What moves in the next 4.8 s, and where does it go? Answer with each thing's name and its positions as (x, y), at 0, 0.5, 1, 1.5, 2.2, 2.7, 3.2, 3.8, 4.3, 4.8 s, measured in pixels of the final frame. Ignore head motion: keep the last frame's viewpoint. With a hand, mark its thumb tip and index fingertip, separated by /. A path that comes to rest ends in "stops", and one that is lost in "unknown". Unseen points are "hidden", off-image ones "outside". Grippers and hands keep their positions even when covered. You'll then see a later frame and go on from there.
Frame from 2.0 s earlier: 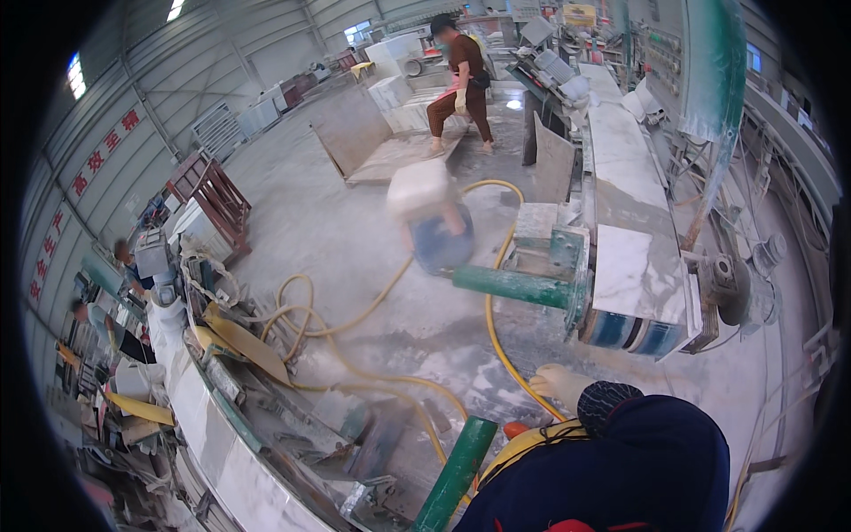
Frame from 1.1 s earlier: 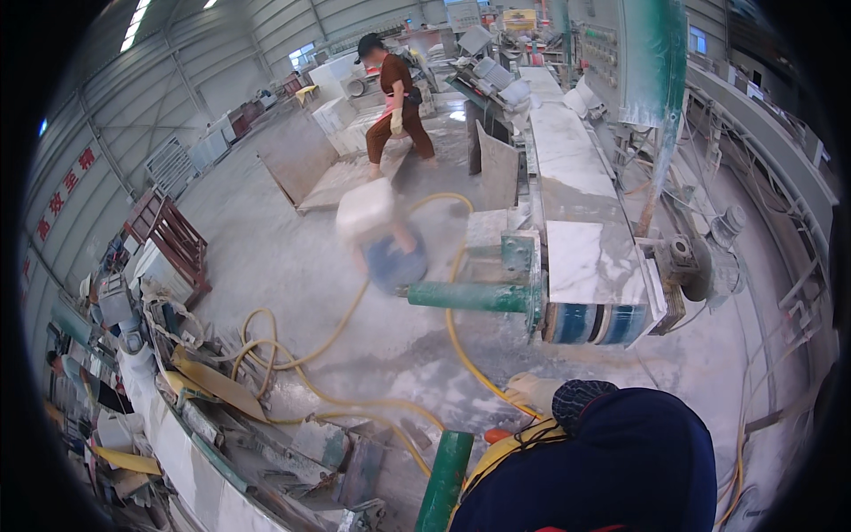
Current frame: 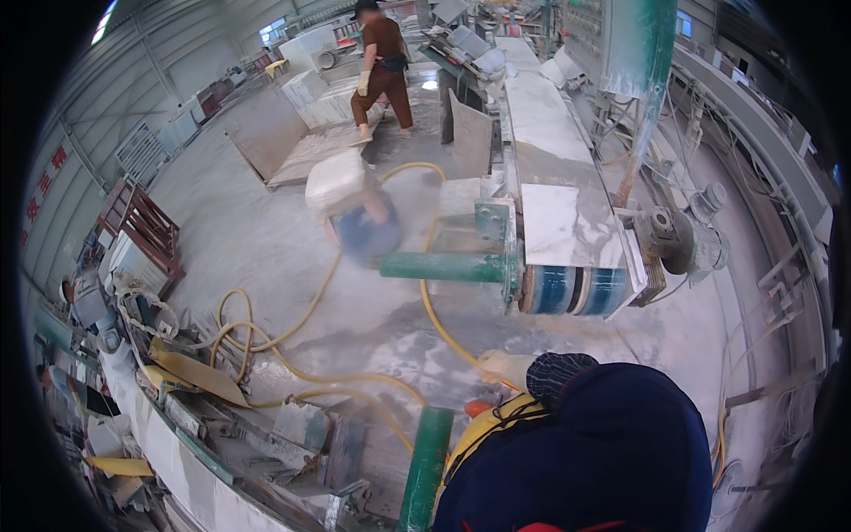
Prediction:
right hand: (477, 369)/(477, 370) (473, 376)/(472, 377) (485, 347)/(483, 349) (458, 350)/(458, 349) (467, 351)/(467, 351) (466, 355)/(465, 355) (469, 359)/(466, 364) (397, 394)/(391, 386) outside outside

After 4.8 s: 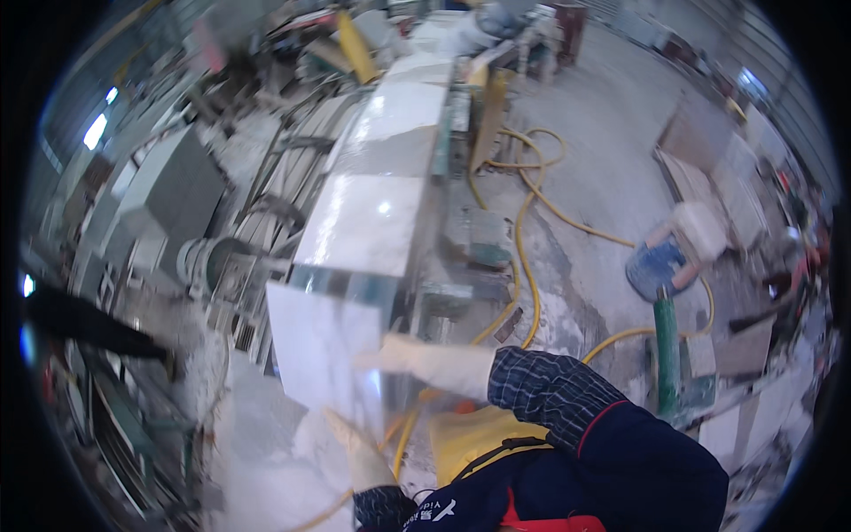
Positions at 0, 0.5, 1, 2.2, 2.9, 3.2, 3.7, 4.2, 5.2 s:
white marble tile with grey veins: (327, 350) (571, 348) (695, 485) (704, 482) (707, 476) (705, 475) (701, 473) (690, 473) (689, 470)
left hand: (327, 407)/(335, 402) (430, 356)/(419, 342) (653, 431)/(647, 426) (657, 439)/(646, 441) (660, 441)/(649, 441) (660, 439)/(651, 440) (658, 439)/(651, 440) (659, 438)/(653, 441) (512, 328)/(506, 324)
right hand: (350, 362)/(357, 355) (522, 384)/(513, 365) (613, 507)/(611, 493) (628, 501)/(624, 490) (624, 501)/(620, 486) (626, 501)/(623, 486) (615, 498)/(610, 485) (602, 497)/(595, 485) (636, 493)/(624, 483)

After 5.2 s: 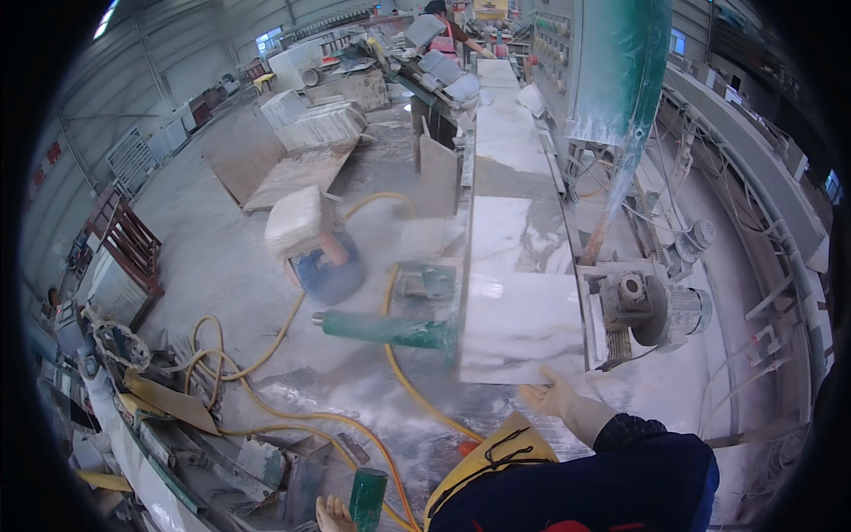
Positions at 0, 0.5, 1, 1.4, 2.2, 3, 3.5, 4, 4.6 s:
white marble tile with grey veins: (521, 327) (483, 398) (472, 411) (465, 406) (441, 390) stops
left hand: (319, 504)/(320, 498) outside outside outside outside outside outside outside outside
right hand: (543, 366)/(528, 378) (551, 347)/(540, 352) (555, 325)/(542, 330) (556, 325)/(545, 329) (546, 333)/(535, 333) (452, 389)/(450, 384) (427, 415)/(427, 412) (438, 415)/(438, 414) (435, 415)/(434, 418)

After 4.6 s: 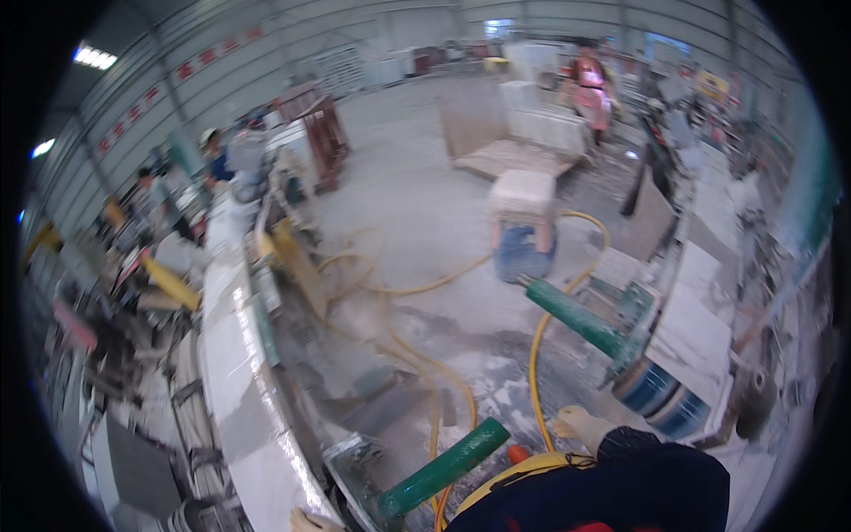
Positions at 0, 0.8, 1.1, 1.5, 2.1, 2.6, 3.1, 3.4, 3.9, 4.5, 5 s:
white marble tile with faint mottling: (277, 492) (277, 492) (277, 492) (277, 492) (277, 492) (277, 492) (277, 492) (277, 492) (277, 492) outside outside
left hand: (310, 514)/(297, 511) (316, 520)/(304, 515) (318, 523)/(306, 517) (319, 528)/(309, 520) (322, 531)/(311, 524) outside/(313, 526) outside/(313, 529) outside/(313, 531) outside outside outside
right hand: (558, 415)/(554, 417) (560, 411)/(559, 408) (556, 413)/(555, 413) (556, 413)/(555, 412) (555, 414)/(553, 412) (556, 410)/(553, 410) (554, 402)/(550, 402) (551, 387)/(550, 386) (526, 368)/(522, 366) (364, 482)/(362, 475) (315, 493)/(316, 495)

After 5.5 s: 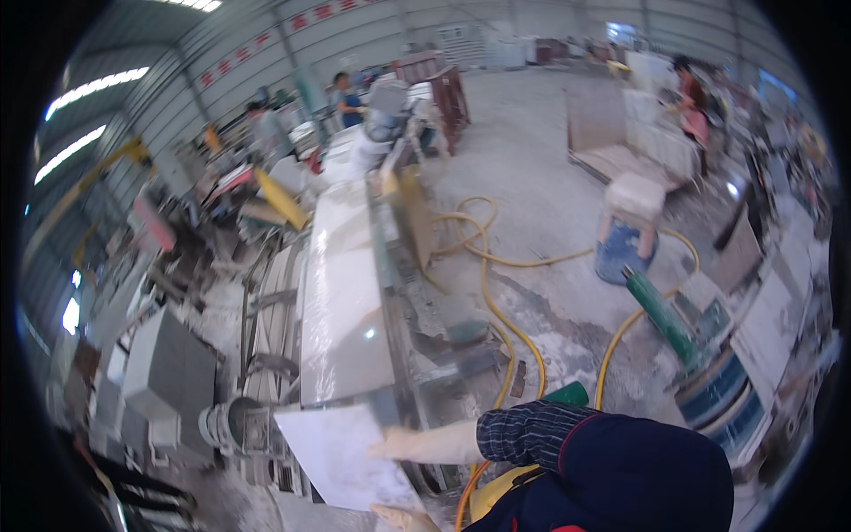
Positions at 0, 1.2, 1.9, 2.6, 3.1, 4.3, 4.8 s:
white marble tile with faint mottling: (346, 455) (734, 411) (731, 402) (739, 393) (729, 400) (725, 400) (731, 397)
left hand: (378, 502)/(378, 497) (691, 390)/(680, 391) (685, 395)/(678, 401) (698, 380)/(692, 391) (686, 385)/(682, 393) (548, 369)/(545, 373) (431, 383)/(425, 379)
right hand: (367, 452)/(367, 447) (683, 465)/(682, 457) (690, 459)/(683, 449) (704, 447)/(691, 439) (679, 456)/(678, 456) (703, 443)/(689, 443) (717, 437)/(700, 441)

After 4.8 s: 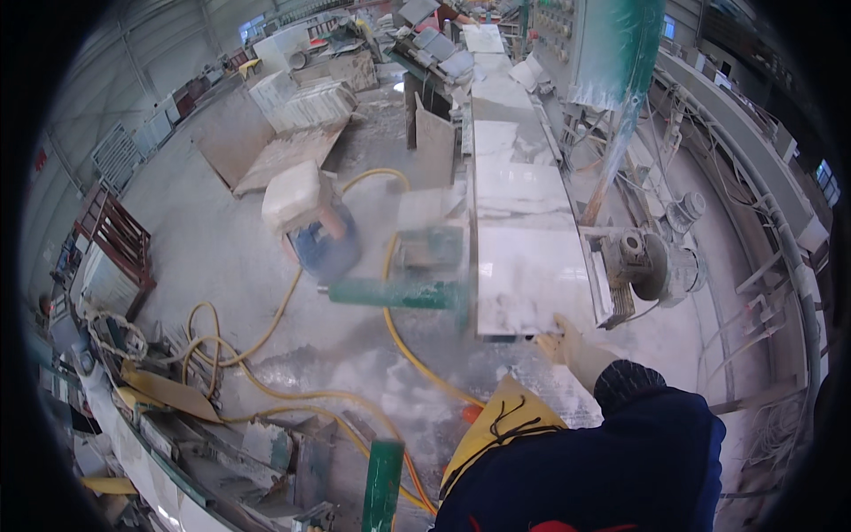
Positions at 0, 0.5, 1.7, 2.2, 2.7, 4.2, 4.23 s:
right hand: (557, 315)/(544, 330) (546, 335)/(546, 325) (456, 356)/(452, 357) (445, 372)/(444, 369) (443, 381)/(442, 377) (439, 389)/(439, 389) (439, 390)/(439, 389)

